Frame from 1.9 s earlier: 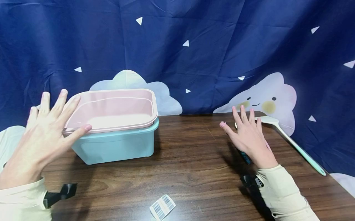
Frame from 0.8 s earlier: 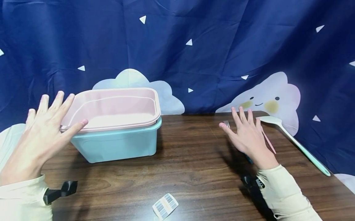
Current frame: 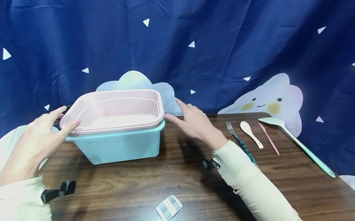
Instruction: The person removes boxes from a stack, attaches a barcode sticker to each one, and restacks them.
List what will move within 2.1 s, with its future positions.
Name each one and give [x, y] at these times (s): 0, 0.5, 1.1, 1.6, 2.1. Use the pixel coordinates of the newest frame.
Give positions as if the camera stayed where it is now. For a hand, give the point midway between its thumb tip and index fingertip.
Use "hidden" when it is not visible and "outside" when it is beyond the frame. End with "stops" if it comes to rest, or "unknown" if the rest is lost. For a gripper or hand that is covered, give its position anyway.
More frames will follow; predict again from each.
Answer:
pink plastic boxes (nested): [116, 112] [116, 112] [115, 112] [114, 110] [107, 101]

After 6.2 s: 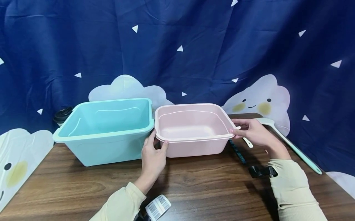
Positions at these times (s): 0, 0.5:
left hand: [166, 134] [164, 144]
right hand: [233, 126] [237, 117]

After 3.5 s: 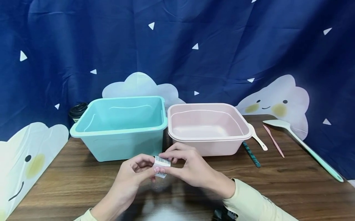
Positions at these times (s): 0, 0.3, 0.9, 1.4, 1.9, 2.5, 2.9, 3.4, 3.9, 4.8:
white sticker backing sheet: [161, 168] [157, 168] [157, 167] [161, 170] [163, 196] [157, 194] stops
barcode sticker: [163, 162] [157, 162] [159, 157] [165, 150] [167, 147] [165, 149] [153, 147] [141, 147] [134, 144] [131, 141]
barcode sticker: [161, 174] [158, 172] [156, 173] [158, 177] [160, 201] [152, 197] stops
left hand: [164, 166] [160, 163] [159, 165] [161, 170] [166, 190] [164, 180] [149, 152] [142, 150] [135, 148] [132, 143]
right hand: [164, 165] [160, 163] [165, 157] [172, 151] [174, 149] [170, 149] [158, 147] [147, 147] [145, 148] [137, 153]

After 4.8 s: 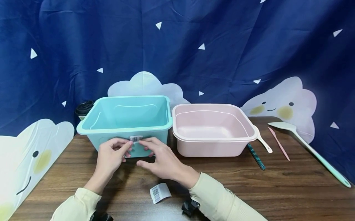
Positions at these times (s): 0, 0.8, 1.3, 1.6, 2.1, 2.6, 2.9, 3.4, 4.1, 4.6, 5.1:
white sticker backing sheet: [160, 193] [160, 193] [160, 193] [160, 193] [160, 193] [160, 193] [161, 194] [162, 196] [170, 172] [175, 167] [179, 167]
barcode sticker: [156, 194] [156, 194] [156, 194] [156, 194] [156, 194] [156, 194] [156, 195] [157, 197] [167, 177] [174, 168] [178, 167]
left hand: [137, 142] [135, 141] [135, 141] [137, 144] [155, 160] [165, 177] [166, 182] [167, 186] [171, 165] [179, 156] [182, 156]
right hand: [142, 152] [142, 148] [143, 148] [148, 148] [163, 154] [175, 165] [179, 169] [179, 171] [179, 172] [181, 168] [183, 167]

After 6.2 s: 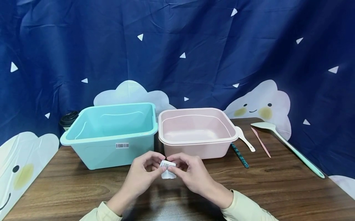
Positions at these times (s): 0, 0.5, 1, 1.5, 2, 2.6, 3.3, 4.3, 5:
white sticker backing sheet: [169, 171] [171, 168] [173, 163] [171, 168] [171, 168] [170, 169] [170, 173] [166, 185] [168, 187]
barcode sticker: [168, 165] [169, 161] [172, 157] [169, 160] [170, 160] [172, 158] [173, 157] [189, 159] [197, 154]
left hand: [170, 164] [169, 163] [169, 162] [171, 165] [170, 165] [169, 167] [169, 170] [166, 182] [188, 169]
right hand: [172, 164] [175, 160] [178, 156] [176, 159] [178, 158] [180, 155] [181, 155] [194, 159] [201, 157]

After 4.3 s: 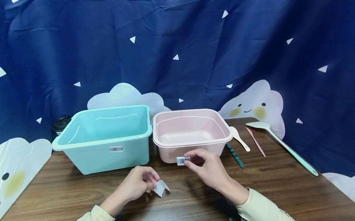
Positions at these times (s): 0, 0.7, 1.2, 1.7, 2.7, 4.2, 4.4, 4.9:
barcode sticker: [183, 161] [192, 155] [193, 151] [193, 151] [195, 150] [197, 149] stops
left hand: [161, 184] [183, 170] [191, 163] [191, 161] [192, 160] [194, 158] unknown
right hand: [189, 160] [196, 158] [196, 157] [197, 156] [197, 156] [203, 153] [205, 152] [206, 152]

